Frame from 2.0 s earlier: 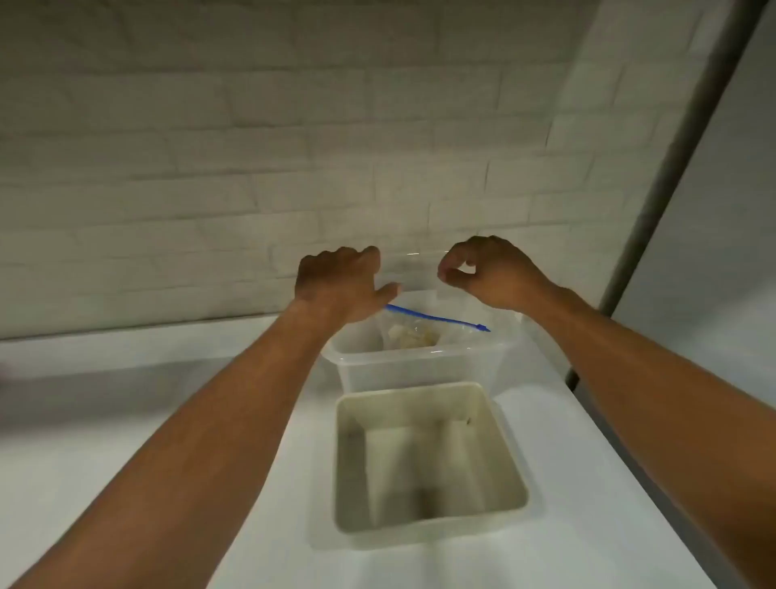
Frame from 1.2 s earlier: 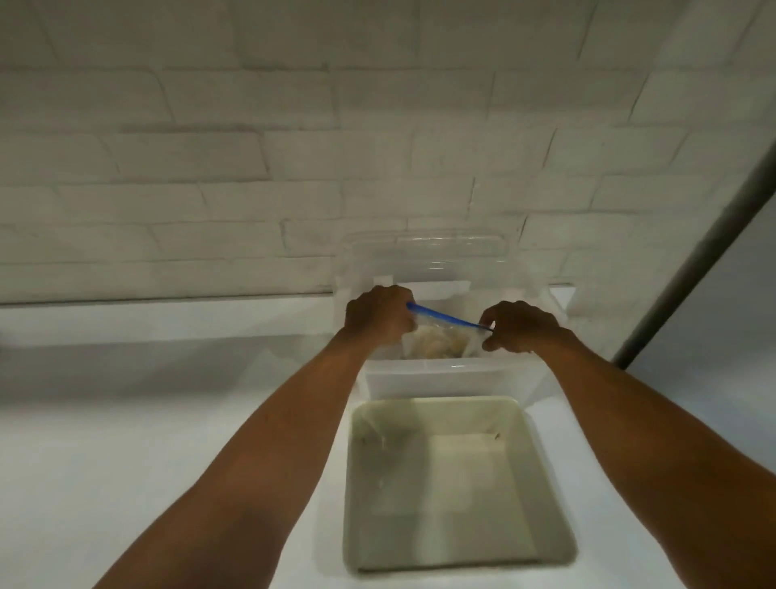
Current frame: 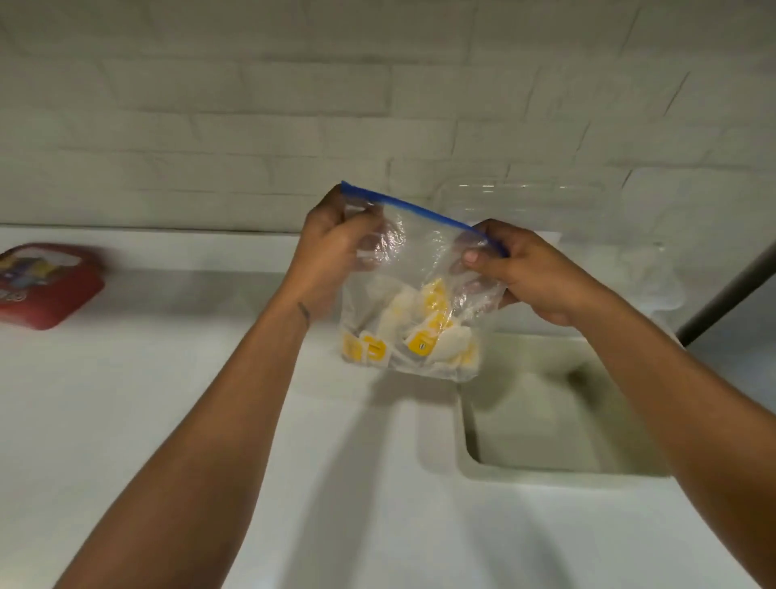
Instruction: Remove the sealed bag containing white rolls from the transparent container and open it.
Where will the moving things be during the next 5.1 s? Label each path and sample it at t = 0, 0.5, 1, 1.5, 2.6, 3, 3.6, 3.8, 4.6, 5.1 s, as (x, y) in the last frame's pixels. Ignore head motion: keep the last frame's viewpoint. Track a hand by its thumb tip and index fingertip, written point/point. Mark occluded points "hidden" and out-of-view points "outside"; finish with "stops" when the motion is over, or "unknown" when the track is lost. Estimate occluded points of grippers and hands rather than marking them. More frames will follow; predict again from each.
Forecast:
clear zip bag with blue seal: (413, 289) (348, 386) (361, 396) (357, 399) (353, 392) (364, 390) (366, 401) (364, 401) (358, 368) (365, 388)
left hand: (382, 212)/(379, 210) (323, 328)/(315, 296) (380, 351)/(377, 346) (406, 345)/(406, 332) (368, 343)/(366, 338) (315, 336)/(311, 333) (373, 375)/(373, 359) (366, 364)/(363, 354) (343, 350)/(343, 335) (333, 387)/(358, 347)
right hand: (465, 252)/(458, 247) (384, 364)/(391, 359) (416, 367)/(417, 350) (403, 352)/(407, 342) (427, 340)/(424, 344) (458, 347)/(456, 353) (390, 357)/(394, 344) (388, 357)/(388, 359) (383, 361)/(391, 334) (403, 387)/(381, 367)

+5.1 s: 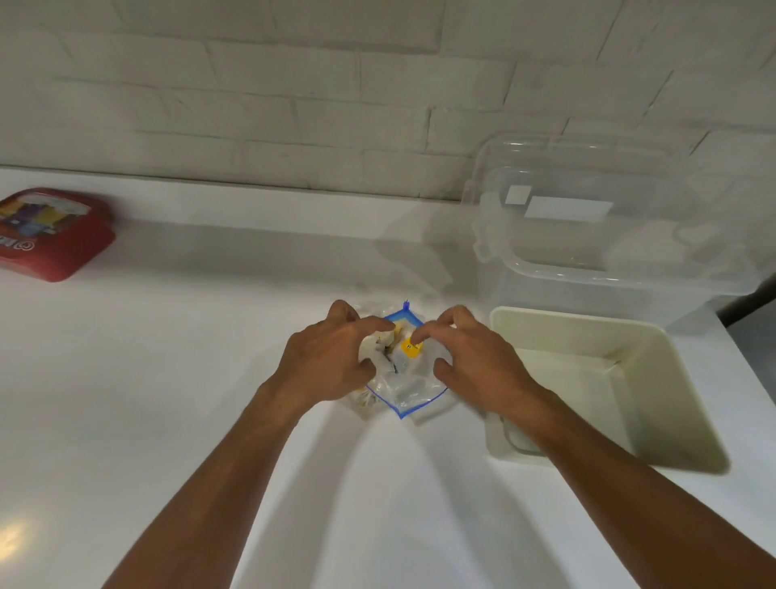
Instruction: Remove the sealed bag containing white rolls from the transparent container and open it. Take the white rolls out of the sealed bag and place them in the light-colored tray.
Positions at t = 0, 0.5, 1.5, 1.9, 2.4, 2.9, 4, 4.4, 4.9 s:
clear zip bag with blue seal: (400, 364) (398, 362) (399, 359) (394, 357) (404, 361) (401, 344) stops
white roll with yellow tag: hidden hidden (412, 342) (404, 338) (450, 314) (443, 319) (447, 315) (508, 319) (588, 345)
white roll: hidden hidden hidden hidden hidden (394, 324) (400, 313) (469, 322) (532, 343)
left hand: (364, 360)/(390, 319) (384, 356)/(388, 322) (391, 333)/(399, 310) (380, 334)/(391, 312) (410, 340)/(385, 327) (393, 307)/(381, 310) (400, 298)/(406, 299) (464, 319)/(484, 298) (542, 333)/(559, 329)
right hand: (438, 363)/(415, 342) (420, 360)/(416, 329) (421, 342)/(421, 334) (406, 334)/(413, 335) (455, 308)/(457, 305) (447, 310)/(449, 308) (451, 303)/(451, 300) (507, 319)/(502, 298) (589, 341)/(586, 333)

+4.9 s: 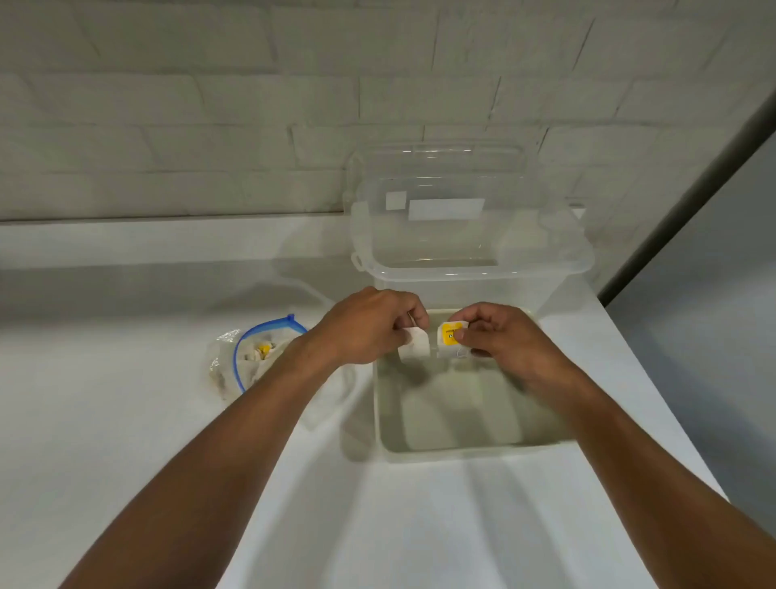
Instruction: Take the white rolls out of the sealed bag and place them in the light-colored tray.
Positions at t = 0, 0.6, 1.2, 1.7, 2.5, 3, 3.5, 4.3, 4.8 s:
white roll with yellow tag: (452, 339) (423, 356) (418, 352) (425, 354) (417, 346) (411, 345) (413, 346) (400, 341) (400, 341)
white roll: (413, 344) (399, 361) (398, 360) (395, 344) (387, 344) stops
left hand: (408, 334)/(423, 328) (399, 329)/(399, 331) (388, 331)/(389, 334) (413, 389)/(406, 384) (316, 354)/(326, 339) (271, 356)/(283, 354) (274, 361)/(282, 366) (260, 345)/(263, 331) (261, 365)/(257, 353)
right hand: (452, 335)/(450, 328) (425, 351)/(430, 349) (428, 350)/(424, 348) (437, 350)/(438, 349) (435, 367)/(410, 353) (412, 347)/(417, 353) (417, 347)/(422, 360) (272, 355)/(261, 353) (279, 350)/(271, 350)

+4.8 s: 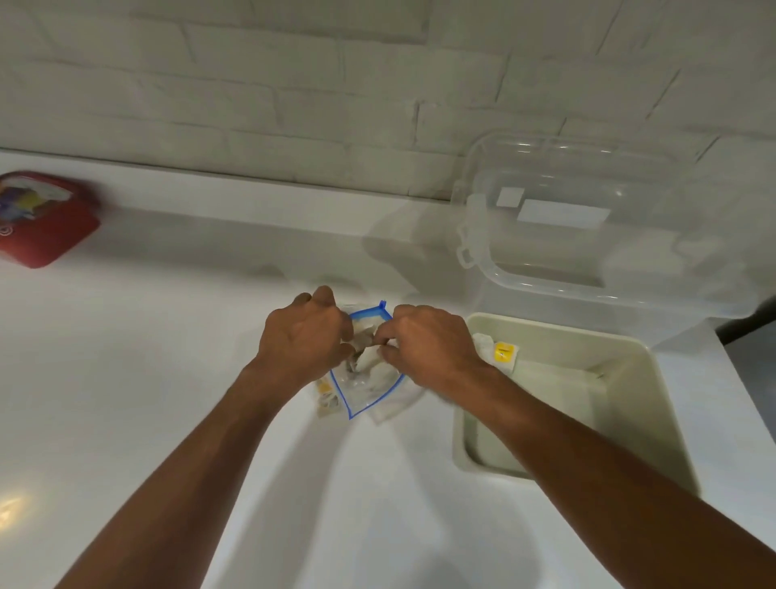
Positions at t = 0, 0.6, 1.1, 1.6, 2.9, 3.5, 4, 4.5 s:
white roll with yellow tag: (369, 338) (399, 350) (410, 339) (459, 326) (560, 370) (557, 377) (554, 365) (560, 378)
white roll: hidden hidden (384, 302) (398, 300) (527, 372) (532, 375) (529, 370) (527, 365)
left hand: (355, 347)/(350, 333) (379, 333)/(370, 330) (387, 317)/(379, 297) (414, 317)/(410, 320) (554, 352)/(554, 351) (552, 361)/(566, 354) (554, 356)/(552, 345) (505, 412)/(501, 408)
right hand: (378, 337)/(367, 334) (393, 347)/(399, 335) (408, 339)/(403, 316) (459, 328)/(440, 312) (572, 367)/(571, 368) (567, 377)/(563, 374) (575, 363)/(573, 363) (574, 380)/(577, 378)

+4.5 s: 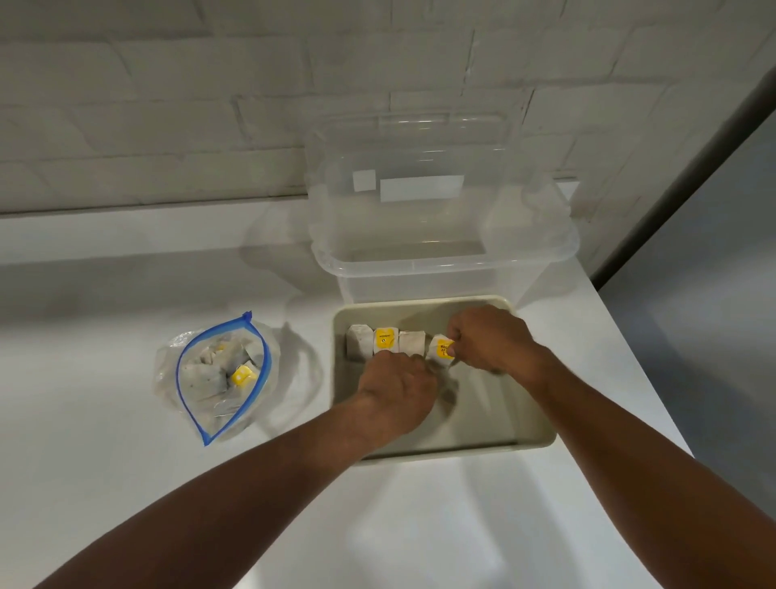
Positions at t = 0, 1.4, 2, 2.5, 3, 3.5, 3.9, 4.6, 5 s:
white roll with yellow tag: (441, 350) (432, 333) (427, 346) (429, 346) (430, 355) (427, 343) stops
left hand: (387, 397)/(384, 394) (407, 370)/(411, 348) (401, 374)/(402, 362) (337, 342)/(336, 334) (210, 329)/(230, 327) (223, 354)/(241, 353) (235, 356)/(250, 361) (216, 362)/(212, 373) (208, 363)/(215, 366)
right hand: (453, 348)/(456, 346) (430, 332)/(444, 337) (427, 345)/(440, 355) (439, 344)/(443, 342) (442, 347)/(448, 348) (436, 351)/(437, 351) (352, 343)/(354, 342) (241, 354)/(239, 358) (238, 356)/(239, 355)

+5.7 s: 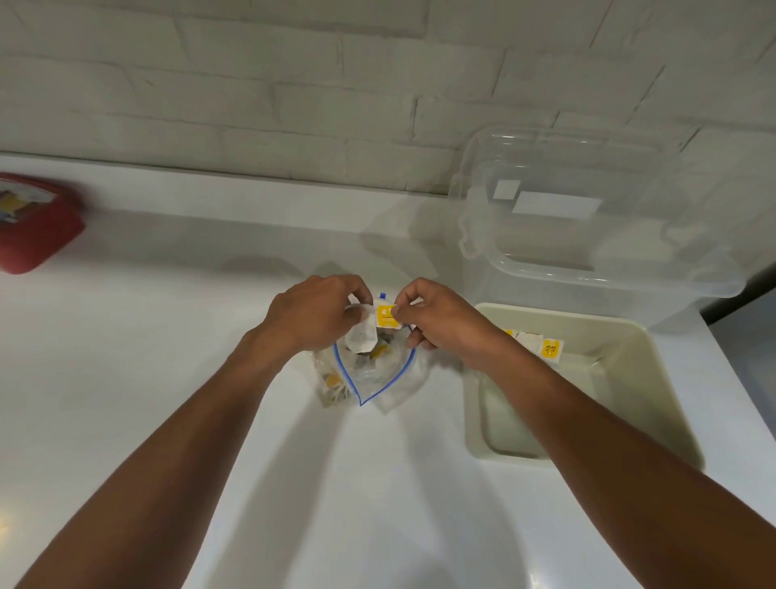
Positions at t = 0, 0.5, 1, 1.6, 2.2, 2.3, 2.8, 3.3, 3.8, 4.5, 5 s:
white roll: (361, 332) (366, 329) (413, 313) (510, 309) (567, 350) (572, 350) (586, 368) (588, 367) (583, 358) (583, 353) (583, 347)
white roll with yellow tag: (388, 316) (411, 311) (431, 307) (552, 313) (626, 348) (626, 348) (614, 367) (607, 358) (618, 365) (608, 358) (602, 354)
left hand: (364, 305)/(368, 304) (371, 311)/(373, 298) (422, 301)/(417, 308) (513, 318)/(505, 318) (562, 338)/(567, 335) (572, 339)/(578, 338) (592, 347)/(596, 342) (567, 383)/(570, 363) (578, 396)/(583, 370) (593, 405)/(575, 378) (608, 391)/(577, 352)
right hand: (396, 312)/(397, 310) (412, 306)/(398, 291) (428, 294)/(419, 286) (548, 309)/(541, 300) (628, 340)/(631, 339) (630, 340)/(628, 338) (633, 348)/(619, 346) (628, 344)/(626, 350) (633, 343)/(640, 351) (620, 343)/(617, 349) (632, 349)/(622, 348)

